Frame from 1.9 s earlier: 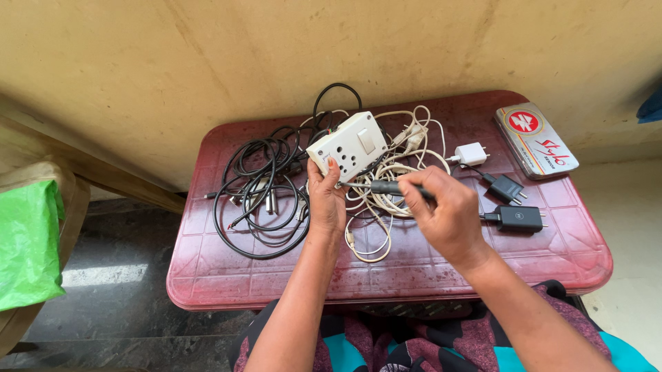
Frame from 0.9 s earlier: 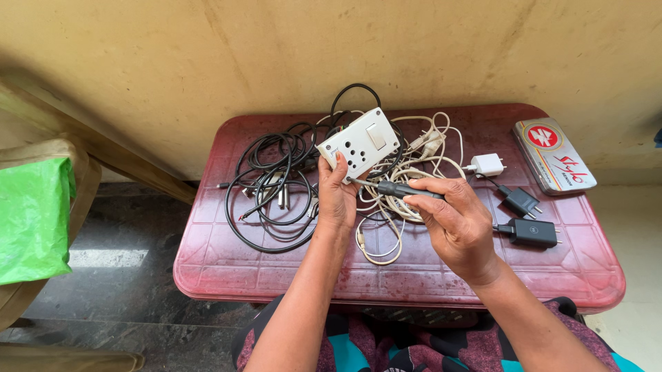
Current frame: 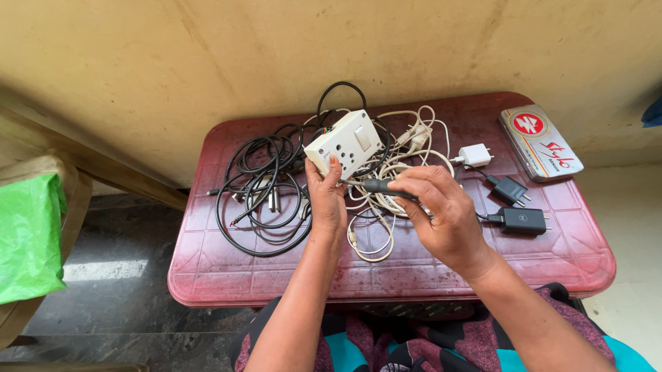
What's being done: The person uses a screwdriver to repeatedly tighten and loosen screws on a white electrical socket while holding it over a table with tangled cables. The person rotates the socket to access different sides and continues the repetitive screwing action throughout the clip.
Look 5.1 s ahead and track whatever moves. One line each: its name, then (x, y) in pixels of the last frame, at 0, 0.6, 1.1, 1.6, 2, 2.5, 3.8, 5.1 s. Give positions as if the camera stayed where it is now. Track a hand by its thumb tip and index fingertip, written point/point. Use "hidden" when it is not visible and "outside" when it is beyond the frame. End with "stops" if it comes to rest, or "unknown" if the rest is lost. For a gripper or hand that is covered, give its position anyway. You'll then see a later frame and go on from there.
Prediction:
white electrical socket box: (344, 146) (345, 144) (346, 142) (340, 143) (352, 151) (354, 153) (354, 153) (362, 156)
black-handled screwdriver: (382, 187) (385, 186) (391, 182) (437, 151) (452, 148) (442, 151) (446, 149) (456, 146)
left hand: (334, 157)/(324, 148) (332, 156)/(323, 144) (332, 156)/(322, 141) (323, 156)/(318, 142) (334, 163)/(329, 141) (338, 167)/(331, 143) (341, 168)/(330, 145) (356, 175)/(340, 145)
right hand: (393, 201)/(397, 185) (399, 199)/(399, 185) (411, 181)/(408, 170) (439, 164)/(446, 148) (464, 160)/(474, 148) (449, 166)/(457, 151) (457, 161)/(468, 148) (481, 146)/(481, 143)

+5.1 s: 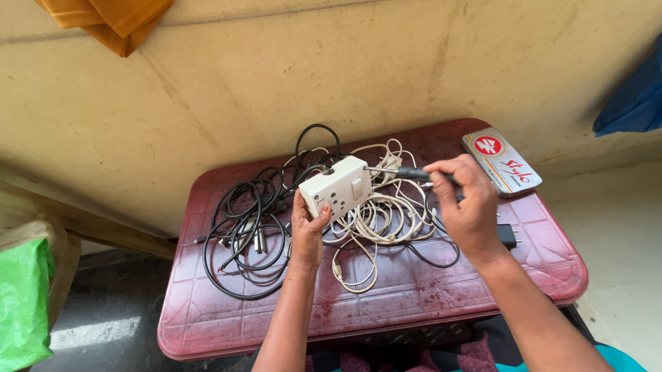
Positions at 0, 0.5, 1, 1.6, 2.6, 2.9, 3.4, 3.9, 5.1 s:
white electrical socket box: (335, 189) (335, 190) (338, 188) (355, 189) (351, 189) (349, 188) (346, 187) (346, 188) (339, 187)
black-handled screwdriver: (413, 174) (414, 179) (430, 169) (381, 206) (371, 209) (381, 202) (375, 212) (372, 205) (428, 158)
left hand: (331, 207)/(315, 181) (321, 203)/(311, 181) (320, 199)/(316, 179) (343, 205)/(333, 179) (347, 204)/(330, 179) (350, 205)/(327, 180) (349, 203)/(327, 179) (349, 203)/(330, 179) (330, 199)/(317, 178)
right hand: (434, 171)/(434, 169) (430, 180)/(430, 178) (459, 172)/(453, 168) (395, 215)/(402, 202) (385, 222)/(388, 209) (405, 200)/(403, 187) (383, 225)/(389, 202) (391, 219)/(394, 205) (443, 172)/(443, 156)

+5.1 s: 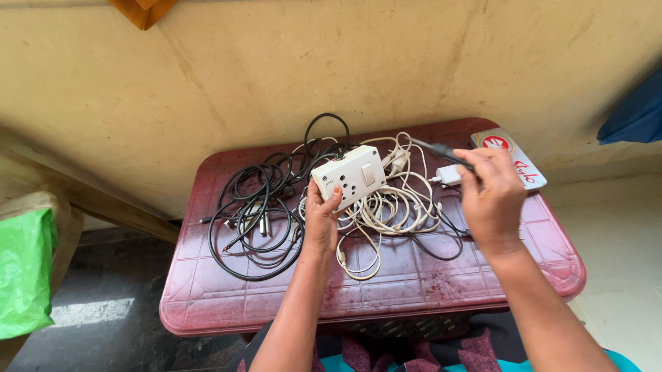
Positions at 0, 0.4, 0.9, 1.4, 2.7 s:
black-handled screwdriver: (443, 152) (423, 167) (419, 166) (420, 165) (416, 169)
right hand: (457, 168)/(459, 150) (441, 180)/(443, 172) (433, 179)/(436, 170) stops

